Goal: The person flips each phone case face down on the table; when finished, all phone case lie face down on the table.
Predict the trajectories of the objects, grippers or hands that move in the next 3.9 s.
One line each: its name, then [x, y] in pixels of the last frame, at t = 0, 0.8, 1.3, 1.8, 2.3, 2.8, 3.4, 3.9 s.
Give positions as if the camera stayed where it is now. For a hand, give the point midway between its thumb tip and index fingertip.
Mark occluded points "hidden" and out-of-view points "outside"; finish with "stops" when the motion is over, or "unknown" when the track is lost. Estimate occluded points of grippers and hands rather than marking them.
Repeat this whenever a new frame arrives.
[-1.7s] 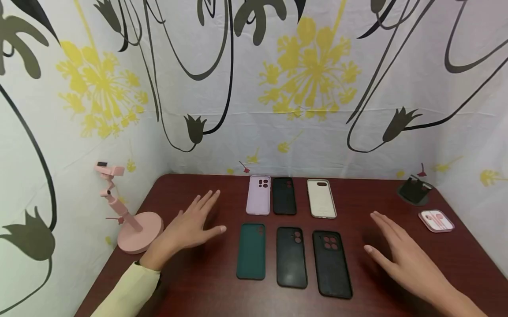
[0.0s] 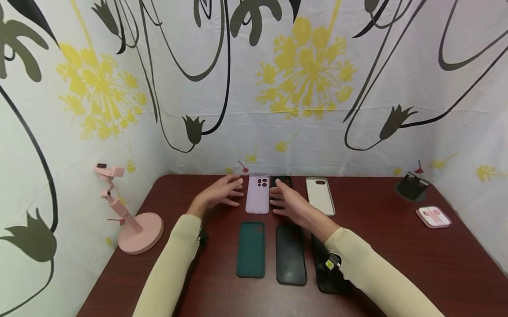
left hand: [246, 179] [253, 177] [251, 176] [250, 175] [244, 171] [249, 168] [258, 170] [260, 175]
right hand: [278, 185] [270, 180] [269, 183] [268, 184] [267, 184] [266, 186] [267, 184] [271, 185]

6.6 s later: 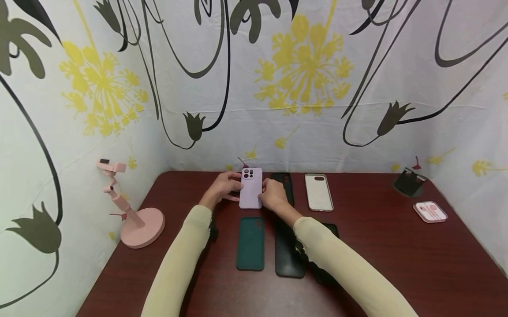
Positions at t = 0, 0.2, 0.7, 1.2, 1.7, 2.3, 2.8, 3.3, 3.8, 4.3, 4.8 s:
left hand: [247, 180] [247, 182] [247, 182] [264, 169] [275, 176] [272, 174] [274, 174] [277, 172] [280, 171] [282, 171] [286, 177]
right hand: [266, 192] [268, 196] [265, 191] [284, 180] [293, 179] [294, 180] [294, 180] [289, 185] stops

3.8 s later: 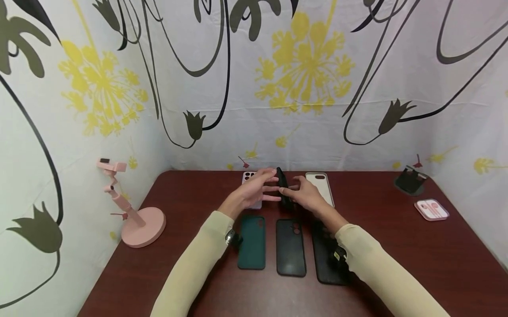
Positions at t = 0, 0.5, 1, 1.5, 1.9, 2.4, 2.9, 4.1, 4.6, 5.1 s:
left hand: [280, 170] [282, 170] [287, 176] [287, 179] [283, 174] [277, 180] [278, 179] [275, 183] [277, 185] [284, 169]
right hand: [292, 182] [288, 184] [291, 183] [294, 184] [295, 182] [297, 180] [297, 184] [298, 190] [294, 185] [311, 177]

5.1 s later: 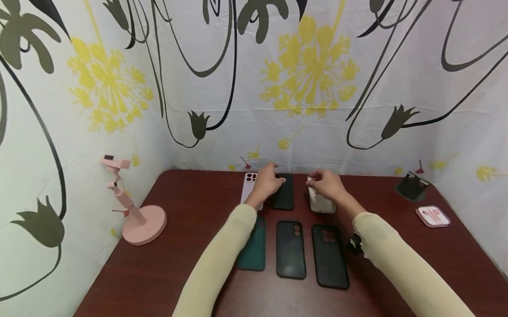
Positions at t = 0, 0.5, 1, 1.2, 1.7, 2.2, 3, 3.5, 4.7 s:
left hand: [287, 171] [309, 176] [313, 179] [313, 179] [314, 180] [312, 179] [311, 175] [316, 175] [327, 183]
right hand: [313, 179] [332, 178] [334, 183] [333, 185] [330, 188] [327, 185] [321, 188] [325, 188] [334, 185]

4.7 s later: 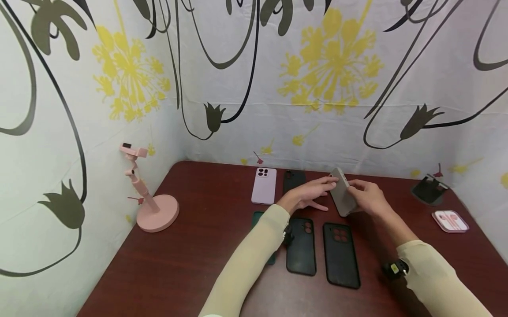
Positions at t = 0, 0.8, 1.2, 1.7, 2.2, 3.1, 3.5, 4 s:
off-white phone case: [342, 192] [341, 190] [337, 188] [332, 184] [333, 185] [333, 191] stops
left hand: [342, 182] [331, 178] [326, 178] [326, 174] [326, 176] [327, 184] [331, 179] [331, 174]
right hand: [349, 184] [352, 187] [349, 186] [346, 186] [347, 186] [347, 191] [349, 191] [338, 178]

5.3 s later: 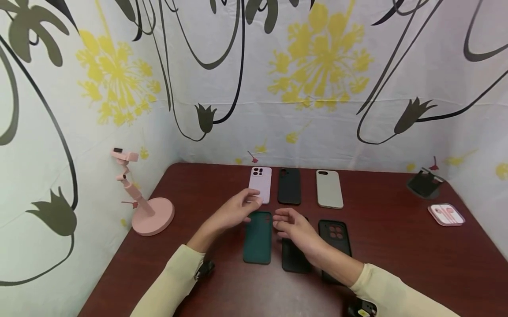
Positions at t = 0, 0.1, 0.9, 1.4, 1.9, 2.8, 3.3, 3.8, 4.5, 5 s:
dark green phone case: [258, 237] [258, 237] [258, 237] [258, 237] [257, 237] [253, 235] [250, 234] [245, 235] stops
left hand: [266, 197] [263, 200] [256, 212] [256, 213] [260, 215] [262, 220] [259, 218] [252, 220] [244, 221] [241, 221]
right hand: [280, 216] [280, 218] [273, 223] [275, 220] [276, 218] [273, 215] [269, 218] [263, 221] [260, 226] [262, 226]

